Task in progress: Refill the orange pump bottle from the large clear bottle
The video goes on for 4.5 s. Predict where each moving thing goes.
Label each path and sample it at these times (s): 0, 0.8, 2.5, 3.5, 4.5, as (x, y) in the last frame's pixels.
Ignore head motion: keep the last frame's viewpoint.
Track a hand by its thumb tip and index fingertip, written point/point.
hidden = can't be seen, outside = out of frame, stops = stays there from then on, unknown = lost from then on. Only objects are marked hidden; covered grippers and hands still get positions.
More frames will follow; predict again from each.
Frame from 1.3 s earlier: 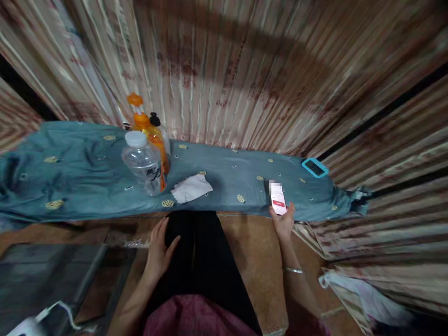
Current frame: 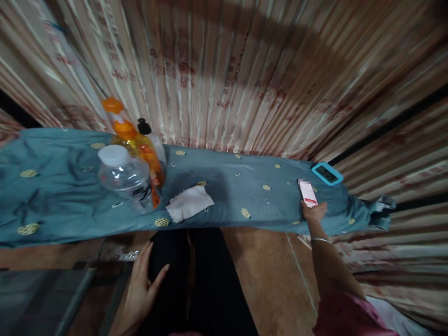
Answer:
white paper tissue: (190, 203) (189, 203) (97, 164) (178, 202) (183, 197)
left hand: (163, 264)/(152, 243) (158, 213)/(96, 198) (145, 183)/(138, 180) (154, 192)/(128, 177) (155, 192)/(128, 176)

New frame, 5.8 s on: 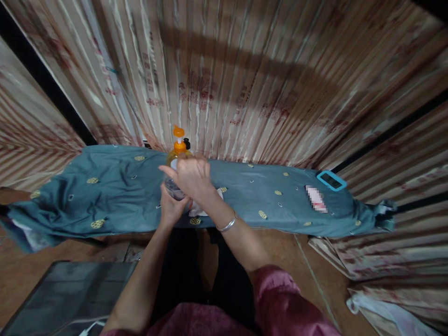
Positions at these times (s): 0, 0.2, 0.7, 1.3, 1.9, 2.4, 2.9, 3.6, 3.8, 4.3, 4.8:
white bottle cap: (174, 164) (174, 164) (175, 163) (176, 165) (178, 165) (219, 165) (232, 202) (239, 204) stops
orange soap bottle: (180, 156) (180, 156) (180, 156) (180, 156) (180, 156) (180, 156) (180, 156) (180, 156) (180, 156) (180, 156) (205, 161)
orange pump with tube: (179, 140) (179, 140) (179, 140) (179, 140) (179, 140) (179, 140) (179, 140) (179, 140) (179, 140) (179, 140) (220, 128)
right hand: (156, 162)/(179, 166) (155, 163)/(178, 167) (166, 165)/(179, 163) (167, 174)/(176, 157) (183, 168)/(177, 166) (211, 167)/(217, 165) (229, 197)/(231, 195) (232, 205)/(235, 198) (234, 202)/(237, 195) (179, 153)/(182, 138) (210, 141)/(212, 137)

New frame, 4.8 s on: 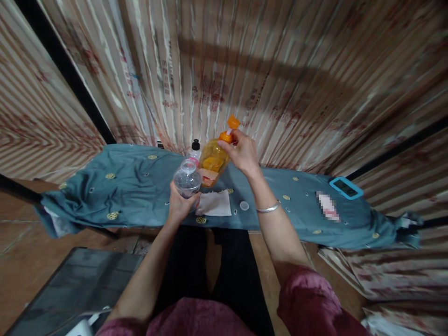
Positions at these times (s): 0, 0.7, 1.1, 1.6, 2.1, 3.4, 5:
orange soap bottle: (214, 161) (220, 188) (223, 184) stops
orange pump with tube: (230, 130) (231, 162) (233, 162) (234, 162) (231, 164) (232, 162) (369, 171)
left hand: (199, 193)/(179, 177) (229, 203)/(209, 176) (233, 188)/(216, 166) stops
right hand: (219, 142)/(221, 138) (218, 172)/(227, 166) (222, 172)/(225, 169) (223, 171)/(227, 166) (223, 172)/(225, 165) (220, 169)/(225, 165) (336, 178)/(348, 173)

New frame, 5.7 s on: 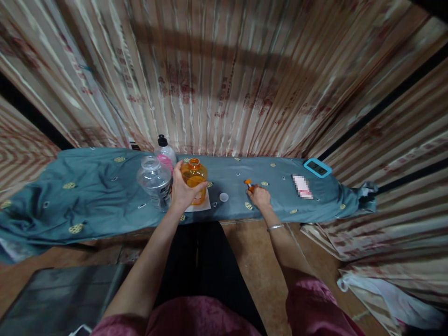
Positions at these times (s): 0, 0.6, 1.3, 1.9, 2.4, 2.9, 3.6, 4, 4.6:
large clear bottle: (155, 182) (155, 182) (155, 183) (153, 218) (207, 242) (236, 232) (226, 209) (224, 205) (227, 209)
left hand: (205, 182)/(182, 160) (209, 187)/(177, 159) (173, 191)/(141, 175) (172, 229)/(159, 220) (218, 272)/(213, 233) (203, 187)/(176, 154) (203, 188)/(189, 168) (203, 187)/(190, 168) (203, 187)/(193, 167)
right hand: (247, 191)/(252, 189) (204, 196)/(214, 177) (194, 250)/(193, 258) (197, 237)/(181, 231) (232, 248)/(210, 247) (251, 245)/(228, 241) (242, 221)/(231, 220) (241, 216)/(230, 214) (247, 220)/(238, 217)

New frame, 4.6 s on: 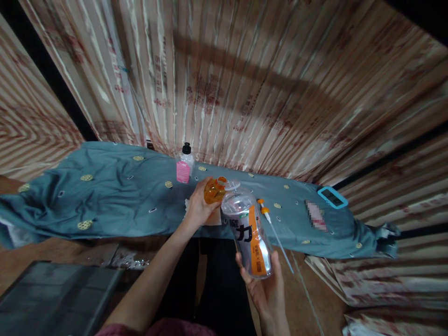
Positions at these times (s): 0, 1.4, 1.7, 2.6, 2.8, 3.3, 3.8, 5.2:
large clear bottle: (247, 233) (255, 236) (255, 236) (256, 239) (257, 239) (253, 238) (251, 238) hidden
right hand: (269, 251)/(254, 243) (286, 279)/(264, 253) (288, 281)/(266, 255) (287, 285)/(270, 260) (284, 284)/(271, 261) (274, 277)/(265, 259) (278, 274)/(262, 257) unknown

